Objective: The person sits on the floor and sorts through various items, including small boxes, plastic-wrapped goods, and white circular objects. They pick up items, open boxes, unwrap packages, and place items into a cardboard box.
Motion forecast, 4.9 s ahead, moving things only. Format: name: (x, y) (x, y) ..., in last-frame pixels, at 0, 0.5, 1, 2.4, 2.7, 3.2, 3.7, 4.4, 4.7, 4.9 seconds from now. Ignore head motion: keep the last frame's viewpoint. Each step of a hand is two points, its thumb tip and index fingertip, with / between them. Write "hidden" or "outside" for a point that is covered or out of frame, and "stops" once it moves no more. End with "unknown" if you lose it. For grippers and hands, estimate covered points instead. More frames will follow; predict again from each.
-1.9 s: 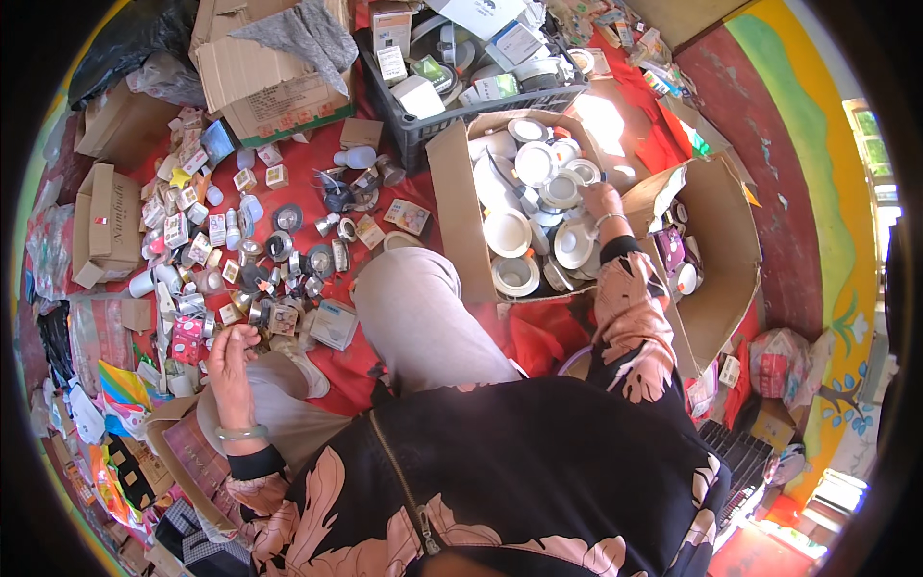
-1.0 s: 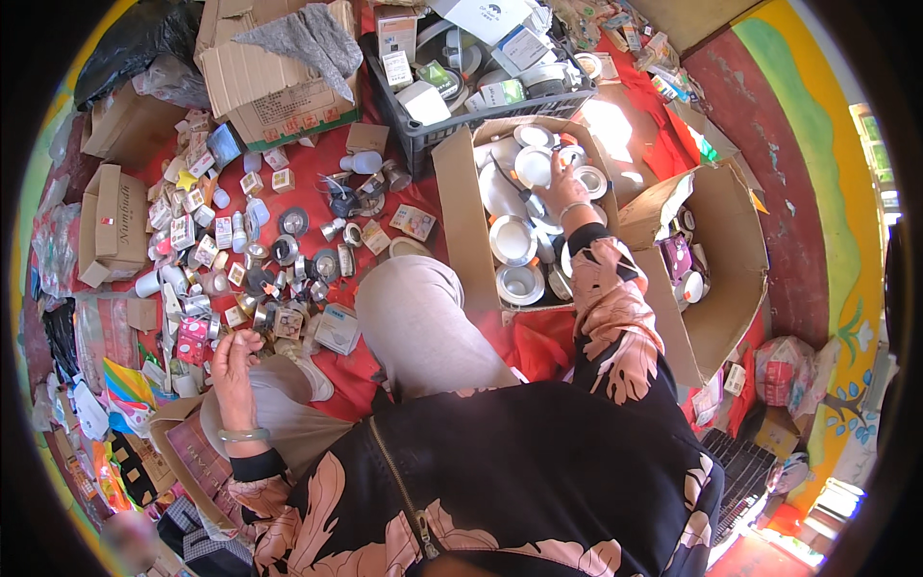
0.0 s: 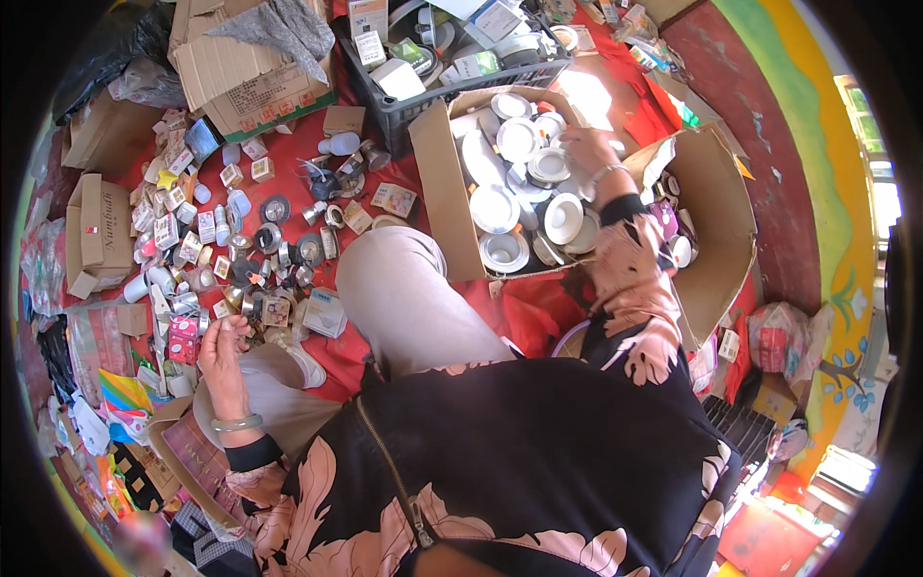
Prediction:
white round downlight: (564, 219) (565, 208) (592, 216) (466, 230) (463, 230) (465, 232) (497, 258) (550, 197) (538, 195) (539, 193)
grey wiping cloth: hidden hidden (613, 269) (599, 246) (581, 250) (577, 259) (570, 274) hidden hidden hidden
left hand: (223, 323)/(235, 317) (221, 320)/(233, 314) (229, 303)/(239, 298) (452, 236)/(465, 227) (445, 233)/(458, 224) (447, 234)/(463, 222) (495, 244)/(501, 242) (486, 232)/(493, 233) stops
right hand: (566, 163)/(564, 140) (544, 227)/(583, 192) (620, 223)/(613, 209) (610, 226)/(607, 219) (590, 233)/(590, 235) (587, 233)/(593, 225) (568, 244)/(556, 229) (567, 200)/(575, 196) (559, 198)/(567, 190) (559, 196)/(565, 190)

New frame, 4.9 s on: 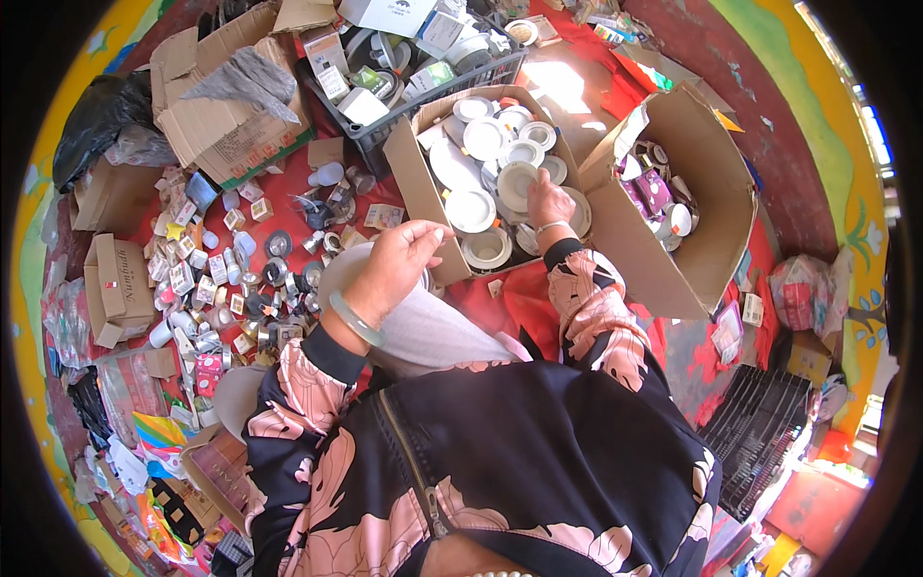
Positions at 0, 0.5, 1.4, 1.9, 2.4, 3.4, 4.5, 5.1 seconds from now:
white round downlight: (519, 186) (536, 182) (543, 182) (539, 179) (541, 168) (533, 171) hidden hidden
open cardboard box with red-stained flap: (216, 473) (216, 473) (216, 473) (216, 473) (216, 473) (216, 473) (216, 473) (249, 504)
left hand: (439, 231)/(452, 234) (441, 233)/(453, 232) (440, 234)/(453, 235) (446, 236)/(458, 237) (448, 239)/(459, 239) (442, 256)/(450, 252) (224, 461)/(207, 475) (302, 458)/(281, 461)
right hand: (534, 185)/(541, 178) (546, 178)/(554, 170) (543, 171)/(559, 168) (540, 200)/(539, 175) (535, 185)/(538, 184) (527, 196)/(544, 179) (522, 126)/(525, 125) (298, 235)/(297, 231)

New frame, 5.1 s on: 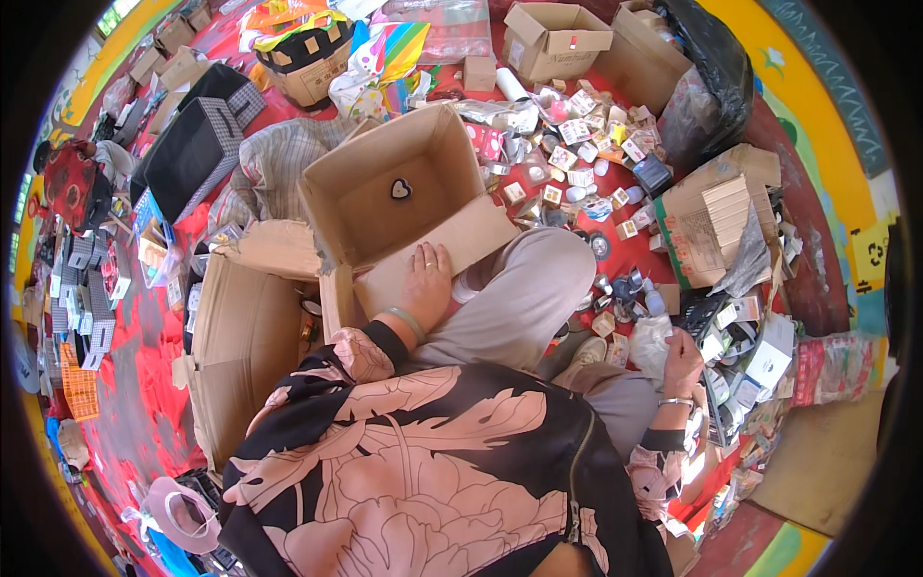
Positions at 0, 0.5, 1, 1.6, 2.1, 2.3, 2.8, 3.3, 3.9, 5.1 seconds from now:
grey wiping cloth: (649, 346) (645, 368) (640, 365) (631, 343) (627, 327) (624, 317) (639, 300) (647, 311) (637, 345) (667, 315)
open cardboard box with red-stained flap: (397, 195) (404, 200) (402, 192) (391, 228) (402, 212) (389, 170) (378, 170) stops
small white heart-shaped item: (401, 189) (401, 189) hidden hidden hidden hidden (139, 213) hidden hidden hidden
left hand: (441, 274)/(436, 245) (445, 288)/(443, 259) (435, 232)/(431, 239) (419, 225)/(413, 222) (422, 211)/(417, 209) (416, 160)/(410, 158) (138, 224)/(135, 188) (165, 338)/(163, 339) (165, 132)/(163, 125) (576, 213)/(580, 220)
right hand: (681, 335)/(678, 329) (678, 340)/(674, 336) (672, 332)/(667, 330) (660, 316)/(656, 320) (655, 297)/(651, 301) (648, 280)/(645, 286) (667, 265)/(659, 268) (680, 277)/(676, 280) (663, 309)/(652, 305) (693, 312)/(690, 289)

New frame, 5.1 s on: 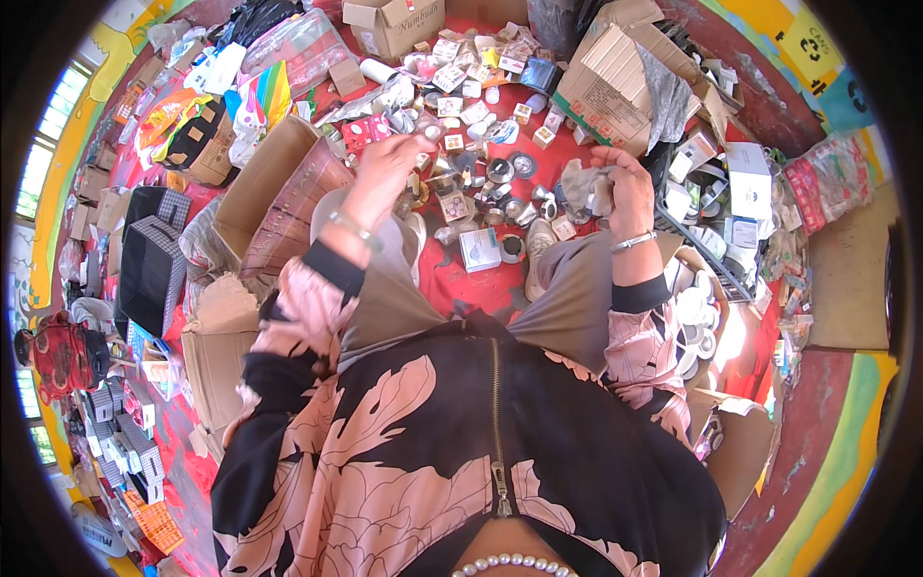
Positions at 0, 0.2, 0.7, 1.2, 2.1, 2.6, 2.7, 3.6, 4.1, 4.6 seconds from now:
grey wiping cloth: (584, 189) (565, 156) (599, 209) (592, 157) (497, 122) (561, 102) (518, 70) (545, 93) (558, 128) (544, 183)
small white printed product box: (454, 206) (454, 206) (473, 181) (491, 158) (511, 143) (479, 94) (481, 99) (506, 103) (519, 114) (504, 124)
left hand: (420, 143)/(432, 147) (449, 156)/(448, 157) (468, 211)/(438, 212) (475, 164)/(482, 161) (492, 118)/(523, 123) (431, 90)/(485, 84) (443, 91)/(494, 89) (479, 100)/(510, 107) (500, 111)/(522, 116) (500, 126)/(503, 121)
right hand: (610, 173)/(593, 151) (583, 147)/(565, 122) (615, 215)/(611, 187) (626, 151)/(623, 148) (531, 107)/(512, 120) (597, 104)/(565, 87) (534, 114)/(520, 89) (554, 104)/(547, 91) (579, 109)/(561, 108) (523, 146)/(530, 128)

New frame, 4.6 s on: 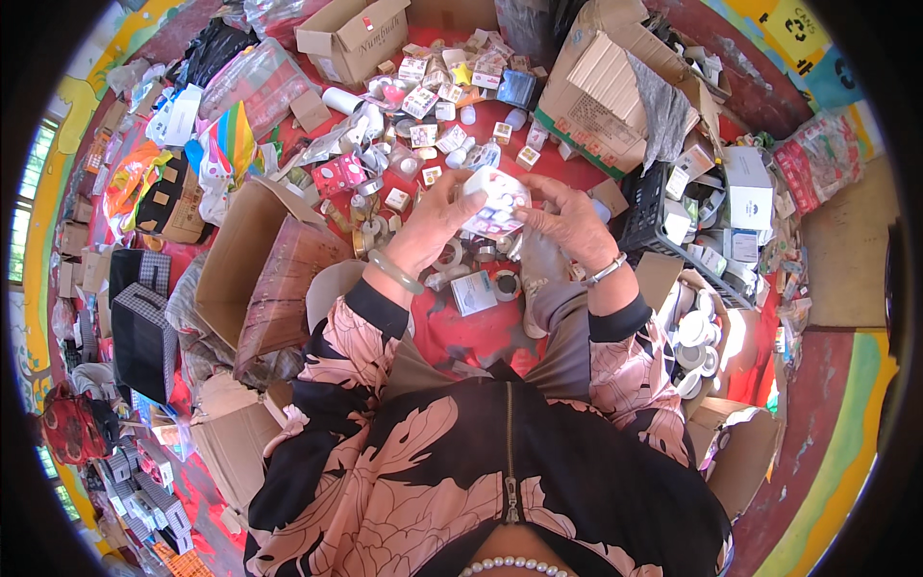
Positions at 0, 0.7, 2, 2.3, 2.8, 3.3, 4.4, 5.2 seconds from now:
left hand: (486, 197)/(488, 181) (487, 216)/(484, 169) (450, 194)/(455, 149) (466, 209)/(460, 158) (484, 229)/(471, 168) (471, 208)/(463, 152) (458, 201)/(463, 155) (485, 228)/(478, 168)
right hand: (515, 218)/(520, 187) (518, 232)/(518, 188) (530, 232)/(515, 212) (523, 221)/(522, 193) (510, 217)/(511, 187) (521, 202)/(531, 176) (526, 202)/(542, 176) (511, 224)/(521, 213)

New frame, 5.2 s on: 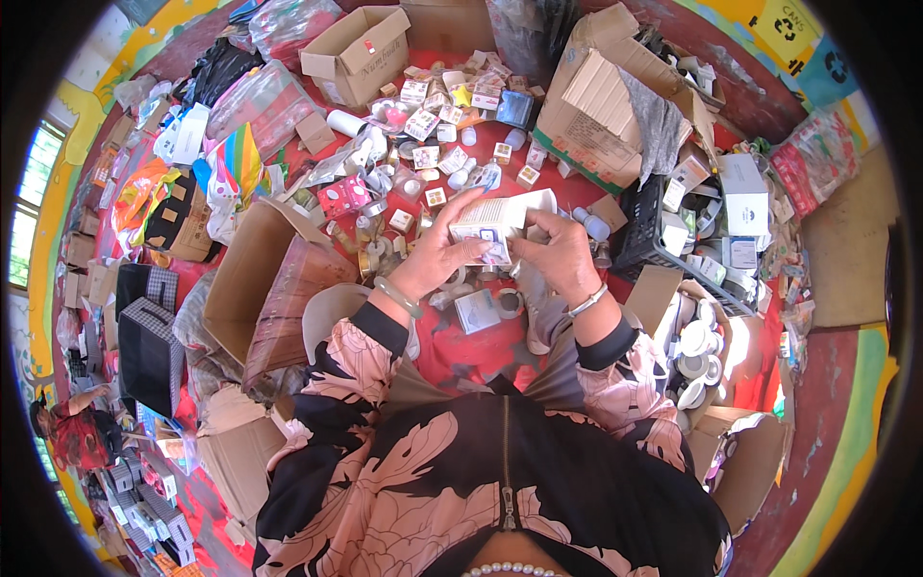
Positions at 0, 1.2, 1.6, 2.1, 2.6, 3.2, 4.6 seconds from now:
grey wiping cloth: (534, 283) (532, 291) (529, 294) (530, 283) (505, 292) (518, 298) (512, 287)
small white printed product box: (489, 229) (492, 237) (498, 234) (462, 201) (486, 226) (489, 239) (486, 231)
left hand: (486, 246)/(478, 189) (500, 257)/(477, 196) (495, 246)/(484, 198) (416, 194)/(454, 179) (446, 200)/(483, 197) (467, 207)/(504, 208) (460, 205)/(497, 216)
right hand: (511, 242)/(519, 231) (509, 247)/(505, 225) (507, 251)/(503, 232) (515, 224)/(527, 186) (495, 251)/(510, 175) (480, 287)/(495, 199) (478, 258)/(504, 188)

